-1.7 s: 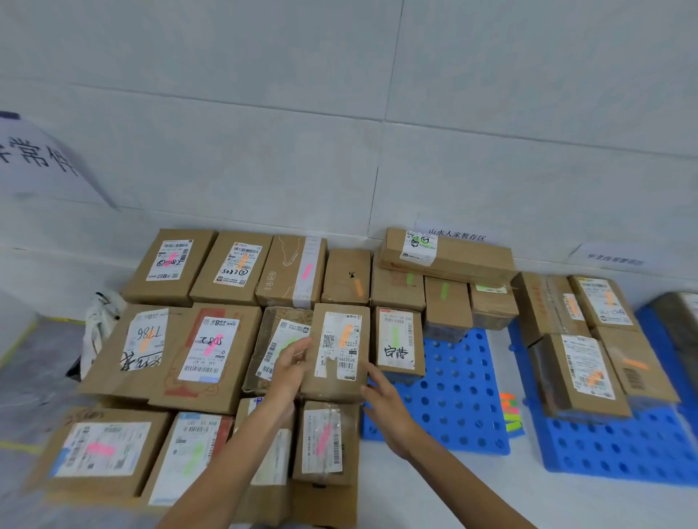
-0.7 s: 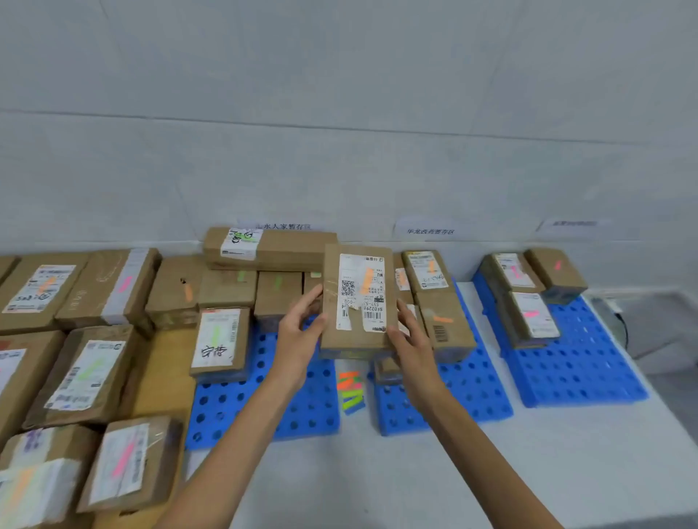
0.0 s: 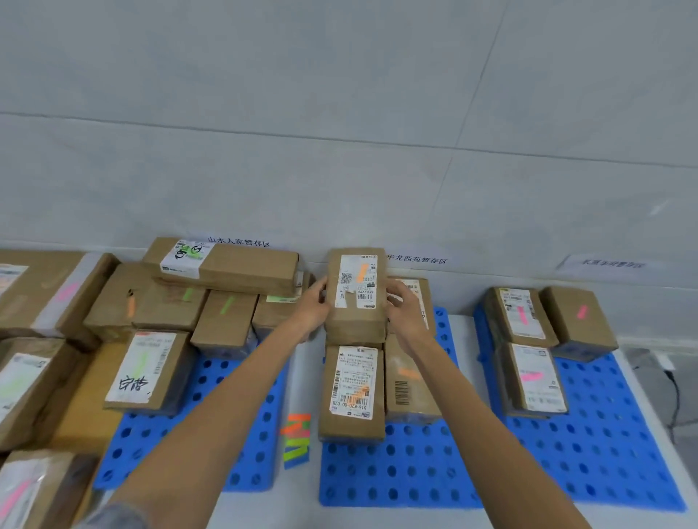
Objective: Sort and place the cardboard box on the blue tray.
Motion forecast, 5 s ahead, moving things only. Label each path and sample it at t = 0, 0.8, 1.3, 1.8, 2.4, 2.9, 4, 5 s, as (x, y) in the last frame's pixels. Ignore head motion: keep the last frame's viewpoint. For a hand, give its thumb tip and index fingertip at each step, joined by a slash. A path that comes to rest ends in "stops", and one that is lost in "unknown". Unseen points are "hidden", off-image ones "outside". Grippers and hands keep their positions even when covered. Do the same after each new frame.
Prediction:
small taped cardboard box with pink sticker: (38, 493) (38, 493) (44, 491) (37, 502) (83, 434) (347, 418) (616, 409) (573, 381)
left hand: (337, 304)/(340, 281) (204, 349)/(219, 336) outside outside outside (307, 477)/(303, 446) (584, 420)/(575, 393) (528, 405)/(532, 385)
right hand: (380, 303)/(377, 280) (297, 348)/(280, 339) (35, 514)/(28, 505) outside (14, 523)/(13, 482) (362, 513)/(367, 480) outside/(694, 443) (611, 389)/(599, 385)

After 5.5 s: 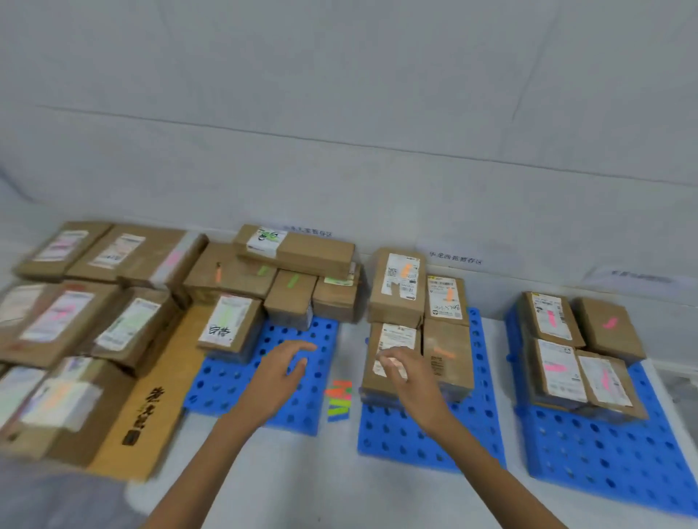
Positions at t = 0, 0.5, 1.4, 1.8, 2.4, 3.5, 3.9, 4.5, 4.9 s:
cardboard box with white-purple tape and orange sticker: (68, 406) (68, 406) (78, 408) (81, 405) (161, 307) (381, 340) (384, 335) (404, 346) (404, 346)
left hand: (307, 356)/(318, 347) (172, 386)/(189, 374) outside/(12, 396) outside/(7, 393) (52, 326)/(51, 288) (369, 343)/(365, 315) (377, 331)/(370, 310) (179, 334)/(188, 327) outside
right hand: (380, 357)/(371, 362) (258, 364)/(247, 370) (49, 386)/(54, 379) (12, 428)/(43, 389) (88, 346)/(100, 306) (399, 365)/(400, 333) (400, 357)/(402, 328) (247, 341)/(227, 331) (23, 415)/(7, 412)

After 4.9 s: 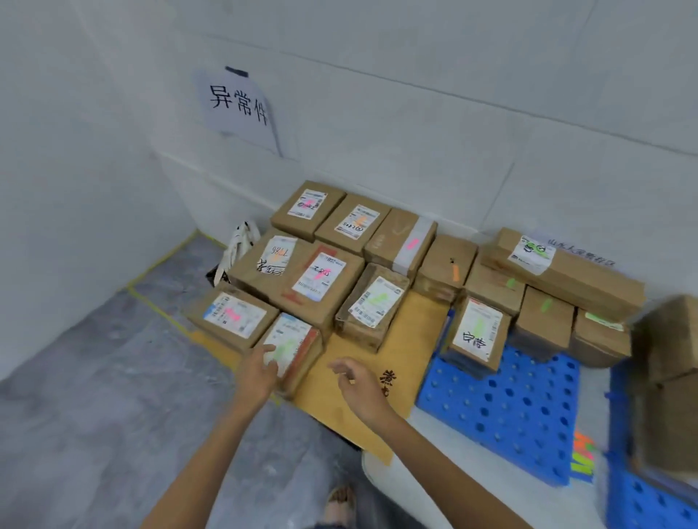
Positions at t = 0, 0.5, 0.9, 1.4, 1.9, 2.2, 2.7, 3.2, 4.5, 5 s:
cardboard box with red edge and green sticker: (290, 349) (302, 377) (354, 341) (530, 379) (518, 366) (527, 361) stops
worn dark cardboard box with green sticker: (373, 304) (373, 304) (373, 304) (373, 304) (373, 304) (373, 304) (373, 302) (381, 306) (627, 383) (590, 397)
left hand: (270, 365)/(272, 353) (278, 377)/(270, 378) (329, 336)/(319, 309) (522, 366)/(527, 340) (476, 357)/(491, 329) (459, 338)/(472, 318) (365, 318)/(362, 296) (365, 310)/(364, 287) (603, 383)/(604, 358) (566, 392)/(555, 359)
right hand: (342, 377)/(326, 368) (306, 381)/(307, 357) (374, 353)/(380, 326) (561, 398)/(578, 379) (543, 400)/(553, 364) (536, 377)/(559, 342) (390, 329)/(401, 314) (391, 328)/(404, 318) (656, 419)/(665, 403) (616, 439)/(623, 420)

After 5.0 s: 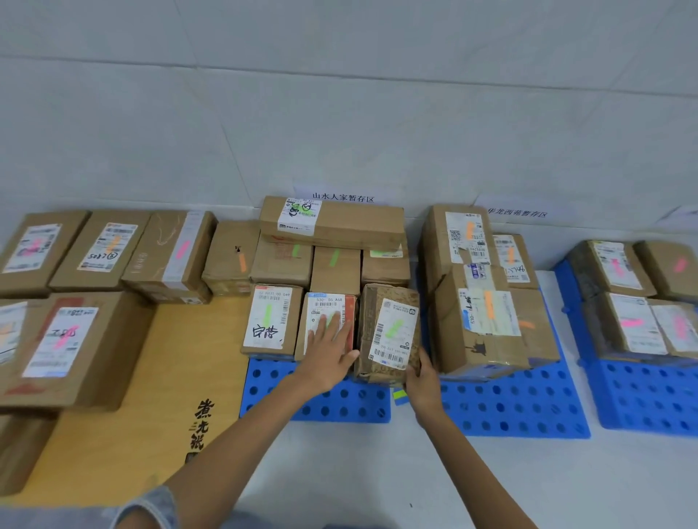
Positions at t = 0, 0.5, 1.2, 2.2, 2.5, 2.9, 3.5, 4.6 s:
red-printed cardboard box with pink sticker: (68, 348) (68, 348) (68, 348) (103, 365) (87, 352) (124, 283) (491, 277) outside
left hand: (356, 347)/(346, 316) (337, 353)/(340, 330) (219, 360)/(228, 338) (51, 381)/(42, 378) (25, 369)/(11, 357) (27, 307)/(47, 257) (483, 325)/(389, 244) outside
right hand: (409, 366)/(415, 343) (404, 354)/(421, 337) (322, 344)/(317, 332) (100, 393)/(131, 361) (89, 390)/(115, 350) (136, 346)/(181, 292) (586, 399)/(560, 337) outside

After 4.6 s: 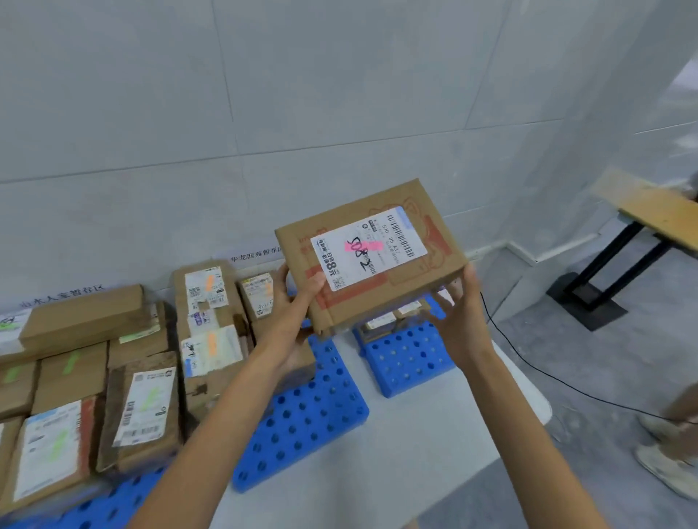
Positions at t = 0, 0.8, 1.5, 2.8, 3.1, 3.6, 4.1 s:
red-printed cardboard box with pink sticker: (371, 255) (441, 338) (431, 334) (426, 340) stops
left hand: (325, 276)/(299, 258) (413, 343)/(399, 340) (404, 338)/(394, 334) outside outside outside outside
right hand: (463, 262)/(437, 258) (469, 323)/(460, 323) (459, 321)/(455, 319) (64, 391)/(34, 406) outside outside outside

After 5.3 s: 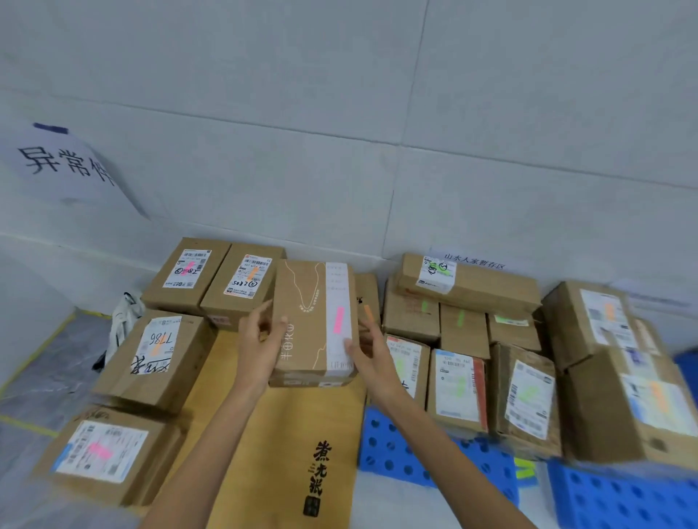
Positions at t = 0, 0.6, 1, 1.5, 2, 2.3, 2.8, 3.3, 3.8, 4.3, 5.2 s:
cardboard box with white stripe and pink sticker: (314, 322) (652, 327) outside outside outside outside outside outside outside hidden hidden
left hand: (284, 319)/(274, 302) (671, 344)/(670, 303) outside outside outside outside outside outside (596, 386)/(584, 370) (388, 413)/(391, 396) (344, 308)/(342, 294)
right hand: (346, 340)/(354, 315) outside outside outside outside outside outside outside outside (518, 393)/(499, 398) (367, 296)/(367, 290)

